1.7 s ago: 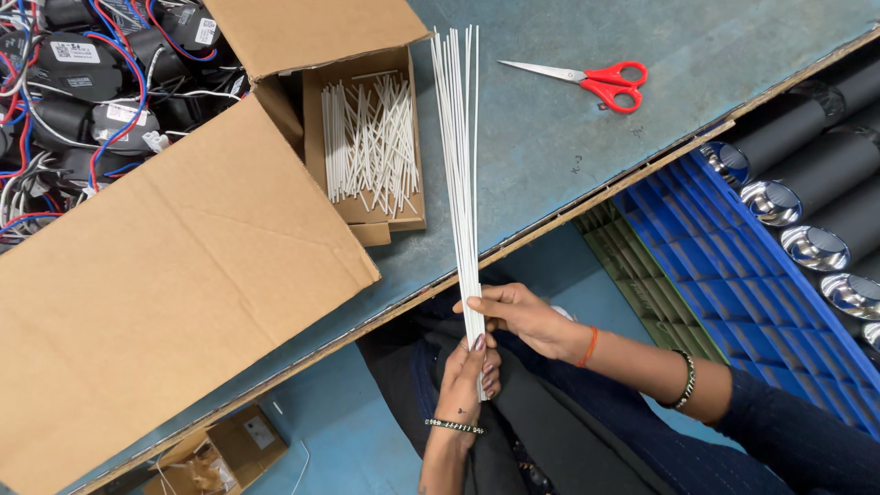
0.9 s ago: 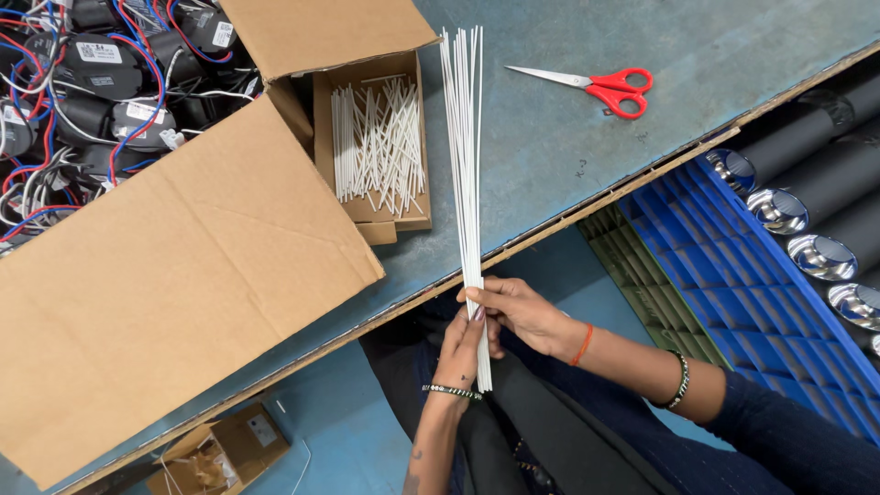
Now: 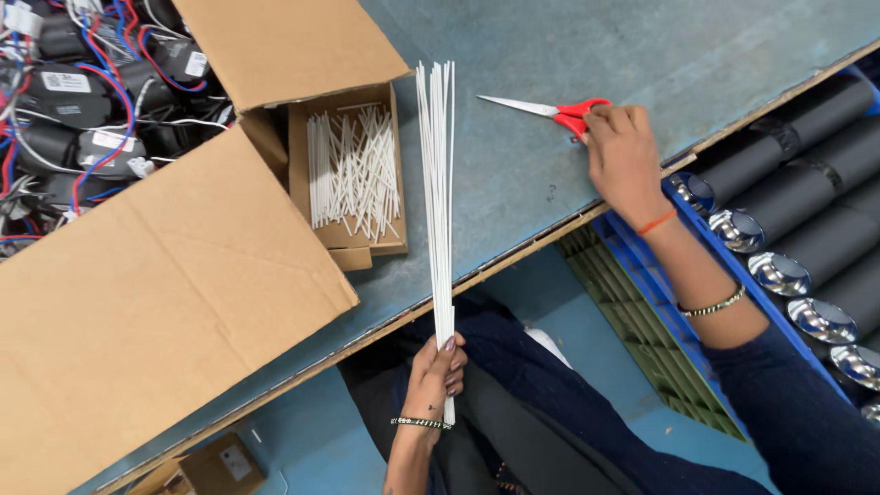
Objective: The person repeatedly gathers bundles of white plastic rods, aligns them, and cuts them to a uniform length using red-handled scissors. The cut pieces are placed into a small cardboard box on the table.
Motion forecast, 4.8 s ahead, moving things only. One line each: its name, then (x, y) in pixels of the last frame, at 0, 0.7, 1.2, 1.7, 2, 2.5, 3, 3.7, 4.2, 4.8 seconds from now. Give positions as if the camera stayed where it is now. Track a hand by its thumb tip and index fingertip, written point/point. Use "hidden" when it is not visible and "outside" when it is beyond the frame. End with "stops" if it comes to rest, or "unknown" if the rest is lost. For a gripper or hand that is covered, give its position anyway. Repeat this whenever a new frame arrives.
red-handled scissors: (561, 114) (617, 157) (592, 243) (520, 333) (496, 334) (490, 334) (495, 335) (510, 333) (505, 335) (500, 335)
bundle of long white rods: (440, 241) (447, 238) (446, 241) (441, 251) (443, 257) (444, 258) (437, 258) (440, 258) (440, 256) (451, 249)
left hand: (453, 340)/(462, 346) (459, 337)/(468, 344) (457, 338)/(466, 346) (451, 353)/(460, 362) (455, 358)/(463, 367) (457, 368)/(462, 378) (454, 369)/(458, 381) (442, 366)/(447, 380) (454, 365)/(457, 379) (471, 369)/(472, 384)
right hand: (588, 138)/(586, 115) (643, 186)/(661, 175) (623, 266)/(620, 255) (551, 364)/(567, 345) (531, 360)/(546, 344) (528, 358)/(541, 346) (534, 356)/(555, 338) (548, 354)/(564, 345) (544, 356)/(567, 340) (537, 356)/(556, 340)

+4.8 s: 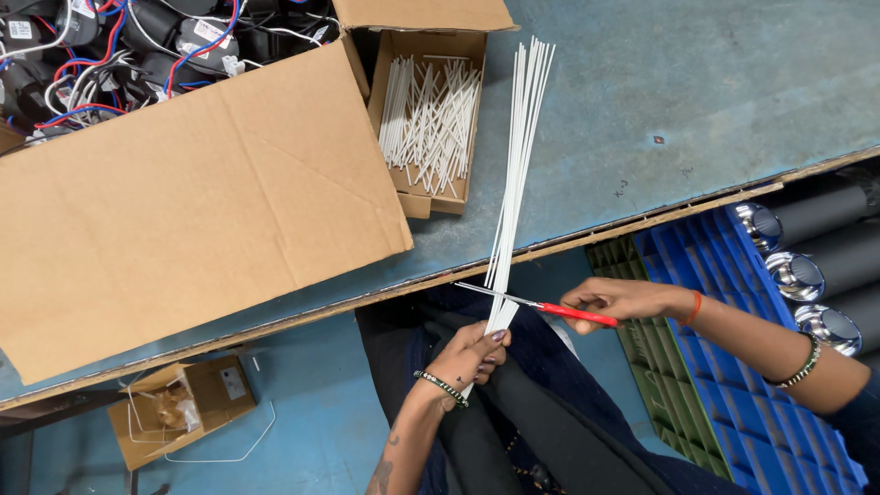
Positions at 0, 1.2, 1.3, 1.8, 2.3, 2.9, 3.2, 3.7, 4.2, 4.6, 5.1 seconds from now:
red-handled scissors: (542, 307) (553, 305) (560, 300) (664, 160) (692, 127) (668, 115) stops
bundle of long white rods: (509, 213) (520, 163) (520, 163) (520, 163) (520, 163) (520, 163) (520, 163) (520, 163) (520, 163) (517, 170) (521, 170)
bunch of short white rods: hidden (482, 329) (479, 330) (460, 311) (451, 99) hidden hidden hidden hidden hidden hidden
single short white rod: hidden hidden hidden hidden hidden (428, 78) (458, 78) (536, 200) (538, 260) (544, 259) (552, 265)
left hand: (504, 333)/(502, 348) (491, 334)/(490, 348) (487, 335)/(486, 349) (468, 312)/(474, 325) (455, 108)/(458, 122) (431, 93)/(417, 107) (467, 90)/(447, 113) (548, 195)/(545, 182) (467, 274)/(473, 281) (474, 282)/(480, 290) (461, 288)/(467, 281)
right hand: (575, 335)/(595, 325) (592, 333)/(599, 333) (596, 332)/(602, 333) (698, 209)/(702, 201) (655, 169)/(676, 138) (643, 189)/(652, 162) (602, 206)/(605, 184) (529, 247)/(515, 252) (519, 274)/(512, 293) (496, 272)/(495, 290) (501, 284)/(493, 298)

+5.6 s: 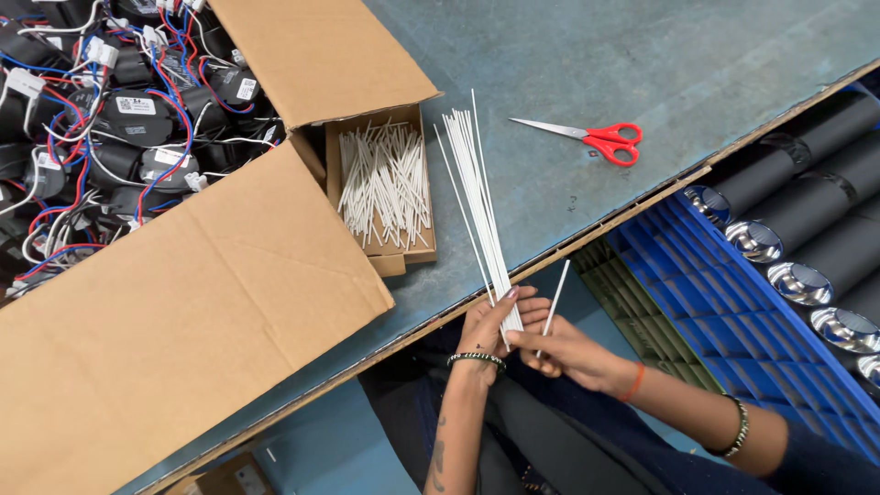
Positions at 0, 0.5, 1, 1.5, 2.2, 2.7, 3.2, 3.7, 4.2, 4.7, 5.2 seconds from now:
single short white rod: (553, 308) (570, 265) (540, 271) (552, 273) (574, 316) (566, 331) (566, 338) (562, 347) (588, 318) (524, 286) hidden
left hand: (512, 289)/(531, 291) (488, 296)/(510, 305) (472, 293)/(499, 316) (485, 300)/(505, 312) (479, 283)/(506, 290) (487, 279)/(509, 299) (489, 281)/(509, 301) (491, 280)/(510, 301) (496, 289)/(508, 306) (491, 299)/(509, 311) (497, 301)/(515, 306)
right hand: (514, 336)/(520, 353) (525, 293)/(516, 305) (492, 298)/(483, 304) (501, 309)/(500, 315) (522, 351)/(547, 321) (514, 354)/(551, 324) (514, 355)/(551, 326) (515, 354)/(549, 329) (525, 348)/(543, 330) (534, 322)/(526, 300) (514, 336)/(515, 325)

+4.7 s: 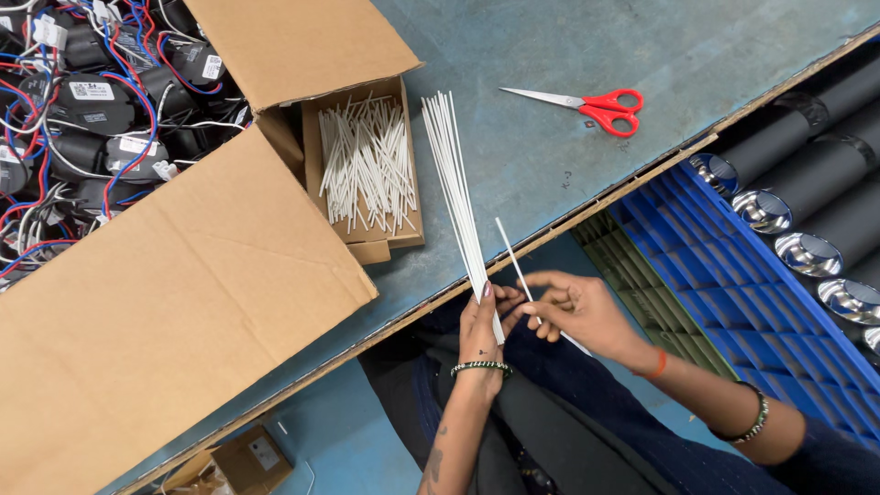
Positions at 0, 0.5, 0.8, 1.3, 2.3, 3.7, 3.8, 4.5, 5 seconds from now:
bundle of long white rods: (462, 216) (463, 218) (462, 214) (464, 215) (461, 215) (462, 215) (463, 214) (468, 249) (468, 260)
left hand: (485, 285)/(504, 296) (492, 287)/(510, 291) (491, 282)/(504, 289) (491, 281)/(504, 290) (489, 285)/(503, 292) (492, 288)/(506, 296) (492, 289)/(506, 297) (499, 335)/(514, 344) (501, 342)/(514, 355)
right hand: (529, 308)/(521, 284) (508, 323)/(509, 311) (516, 327)/(518, 297) (514, 346)/(506, 306) (512, 341)/(504, 315) (505, 340)/(502, 317) (509, 341)/(507, 316) (490, 292)/(473, 310) (486, 297)/(465, 311)

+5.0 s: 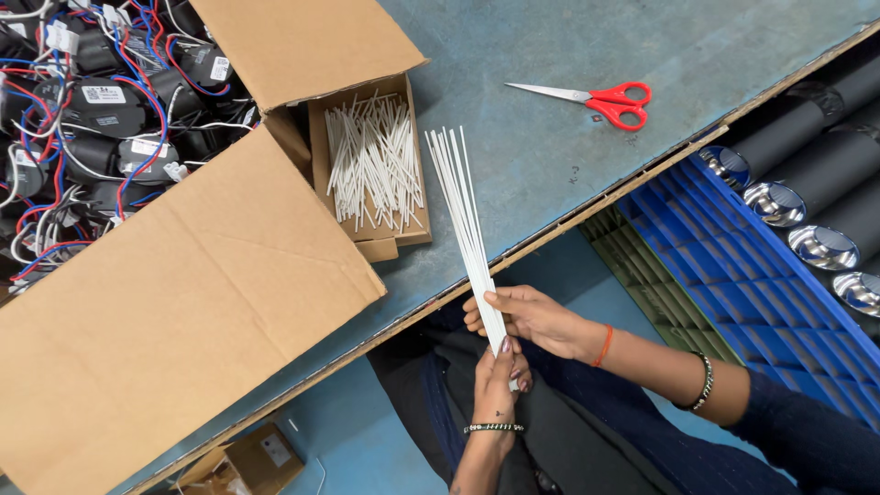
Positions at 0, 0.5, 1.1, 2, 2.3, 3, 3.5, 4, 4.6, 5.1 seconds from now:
red-handled scissors: (591, 99) (591, 99) (591, 99) (629, 154) (644, 188) (551, 323) (537, 312) (535, 291) (542, 273) (552, 272)
bundle of long white rods: (473, 257) (475, 260) (465, 260) (459, 244) (467, 258) (471, 270) (484, 276) (481, 257) (474, 243) (471, 235)
left hand: (506, 338)/(519, 352) (501, 321)/(513, 321) (484, 314)/(492, 318) (481, 306)/(489, 308) (487, 308)/(494, 310) (482, 333)/(490, 342) (492, 349)/(499, 357) (480, 325)/(488, 336) (470, 301)/(479, 310) (470, 293)/(476, 306)
right hand: (491, 294)/(470, 308) (489, 294)/(471, 315) (536, 257)/(538, 257) (660, 181)/(674, 169) (663, 219)/(670, 214) (582, 343)/(595, 342) (577, 329)/(585, 328) (571, 319)/(593, 298) (575, 300)/(601, 287) (585, 299)/(608, 295)

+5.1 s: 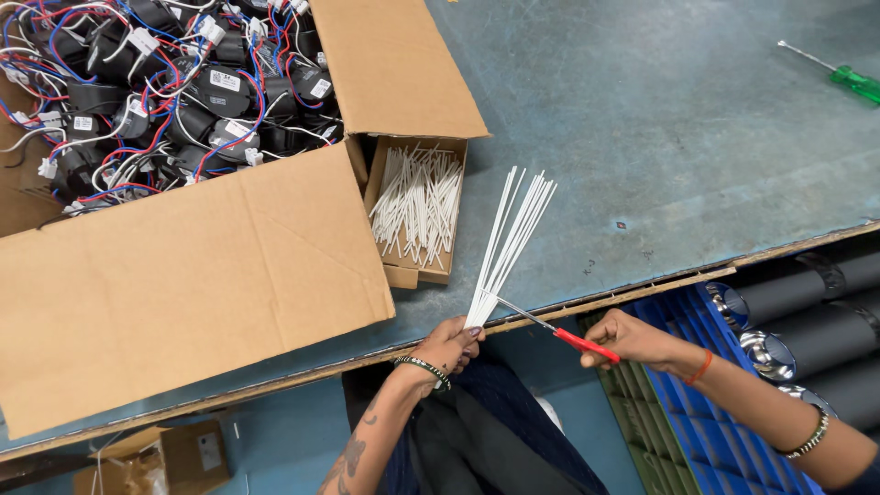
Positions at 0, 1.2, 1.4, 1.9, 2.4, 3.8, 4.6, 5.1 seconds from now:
red-handled scissors: (557, 331) (566, 335) (558, 329) (557, 330) (552, 329) (549, 323) (608, 270) (629, 215)
bundle of long white rods: (492, 276) (509, 271) (522, 276) (523, 280) (527, 284) (506, 274) (527, 236) (527, 236)
bunch of short white rods: hidden hidden hidden hidden hidden hidden (481, 311) (430, 172)
left hand: (477, 329)/(480, 342) (495, 337)/(494, 348) (501, 341)/(500, 352) (500, 342)/(499, 355) (503, 346)/(502, 357) (483, 332)/(484, 343) (477, 322)/(481, 332) (432, 183)/(429, 191)
right hand: (583, 364)/(604, 366) (601, 360)/(595, 373) (588, 361)/(591, 367) (588, 357)/(588, 368) (586, 359)/(585, 370) (577, 351)/(598, 358) (633, 298)/(632, 293) (661, 228)/(669, 227)

